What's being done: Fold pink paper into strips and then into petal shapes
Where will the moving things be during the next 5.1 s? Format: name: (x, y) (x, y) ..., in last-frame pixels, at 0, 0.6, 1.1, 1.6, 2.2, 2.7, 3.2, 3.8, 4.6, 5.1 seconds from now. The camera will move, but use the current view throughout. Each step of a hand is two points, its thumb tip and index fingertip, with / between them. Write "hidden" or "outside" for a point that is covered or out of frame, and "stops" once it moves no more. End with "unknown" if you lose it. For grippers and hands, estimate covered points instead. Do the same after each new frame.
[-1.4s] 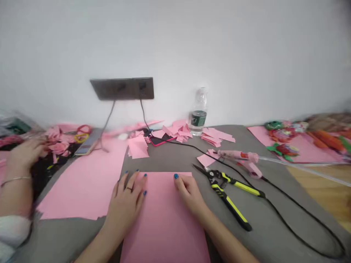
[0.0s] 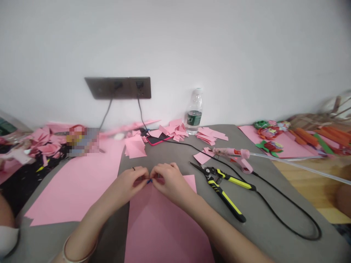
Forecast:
creased pink paper sheet: (166, 221) (152, 220) (165, 224) (177, 221) (177, 209) (162, 181) (167, 193) (172, 201) stops
left hand: (145, 179)/(146, 184) (127, 182)/(126, 189) (151, 184)/(150, 193) (134, 185)/(128, 192) (148, 180)/(140, 194) (128, 190)/(126, 180) (146, 213)/(158, 203) (154, 220)/(166, 215) (147, 217)/(162, 203) (143, 197)/(142, 185)
right hand: (156, 180)/(152, 182) (202, 169)/(199, 171) (173, 177)/(171, 182) (189, 176)/(193, 183) (186, 160)/(180, 155) (194, 171)/(189, 169) (194, 166)/(181, 162) (185, 191)/(167, 190) (181, 207)/(168, 194) (185, 197)/(171, 193)

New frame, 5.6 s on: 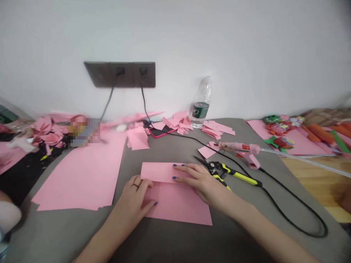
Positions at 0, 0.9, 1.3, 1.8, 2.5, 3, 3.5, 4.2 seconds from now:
creased pink paper sheet: (174, 192) (175, 200) (179, 216) (180, 219) stops
left hand: (149, 196)/(151, 192) (155, 233)/(162, 235) (160, 225)/(168, 226) (158, 216)/(166, 196) (160, 211)/(168, 194) (161, 211)/(167, 195) (161, 211)/(168, 195) (169, 210)/(171, 195)
right hand: (190, 180)/(173, 180) (190, 182)/(175, 181) (186, 192)/(174, 188) (189, 196)/(172, 190) (190, 201)/(175, 196) stops

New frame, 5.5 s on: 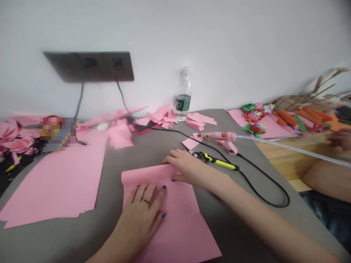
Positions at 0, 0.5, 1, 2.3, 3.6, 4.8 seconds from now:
right hand: (173, 176)/(165, 166) (173, 179)/(164, 168) (195, 175)/(185, 181) stops

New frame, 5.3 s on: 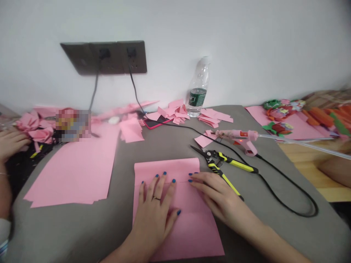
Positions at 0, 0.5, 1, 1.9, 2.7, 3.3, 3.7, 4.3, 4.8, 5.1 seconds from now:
left hand: (171, 203)/(175, 183) (168, 204)/(169, 183) (170, 206)/(170, 182) (169, 207)/(170, 182) (164, 203)/(170, 184) (169, 201)/(172, 183) (177, 206)/(173, 181) (178, 212)/(175, 183) (176, 208)/(174, 182) (175, 204)/(174, 182)
right hand: (202, 188)/(190, 185) (193, 207)/(180, 189) (183, 202)/(174, 184) (184, 203)/(175, 186) (188, 216)/(171, 206) (191, 201)/(180, 186) (176, 173)/(169, 177) (165, 156)/(160, 165) (162, 149)/(169, 161) (170, 151)/(178, 157)

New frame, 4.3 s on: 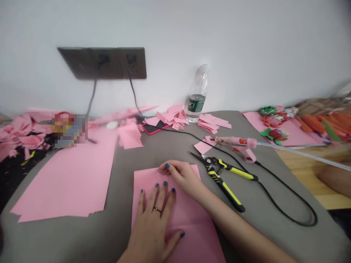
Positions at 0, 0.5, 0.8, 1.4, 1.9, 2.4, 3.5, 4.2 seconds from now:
left hand: (179, 223)/(175, 191) (176, 219)/(174, 191) (175, 215)/(175, 191) (171, 214)/(175, 191) (171, 207)/(178, 187) (175, 206)/(183, 189) (181, 205)/(189, 189) (181, 206)/(190, 187)
right hand: (165, 164)/(160, 173) (162, 157)/(170, 170) (170, 158)/(178, 165) (188, 154)/(197, 164) (207, 182)/(194, 181) (206, 192)/(197, 187) (205, 194)/(197, 190) (183, 172)/(172, 166)

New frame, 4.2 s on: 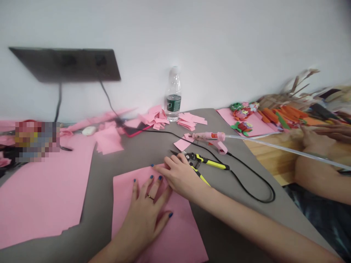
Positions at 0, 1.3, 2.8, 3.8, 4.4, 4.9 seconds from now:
creased pink paper sheet: (154, 216) (155, 216) (156, 221) (156, 223) (158, 231) (158, 228)
left hand: (164, 205)/(172, 186) (165, 207)/(170, 187) (105, 194)/(122, 180) (123, 182)/(122, 186) (120, 232)/(133, 214) (141, 227)/(150, 207)
right hand: (164, 171)/(154, 167) (165, 176)/(163, 180) (166, 172)/(170, 182) (165, 172)/(157, 163) (182, 218)/(166, 206) (161, 217)/(146, 206)

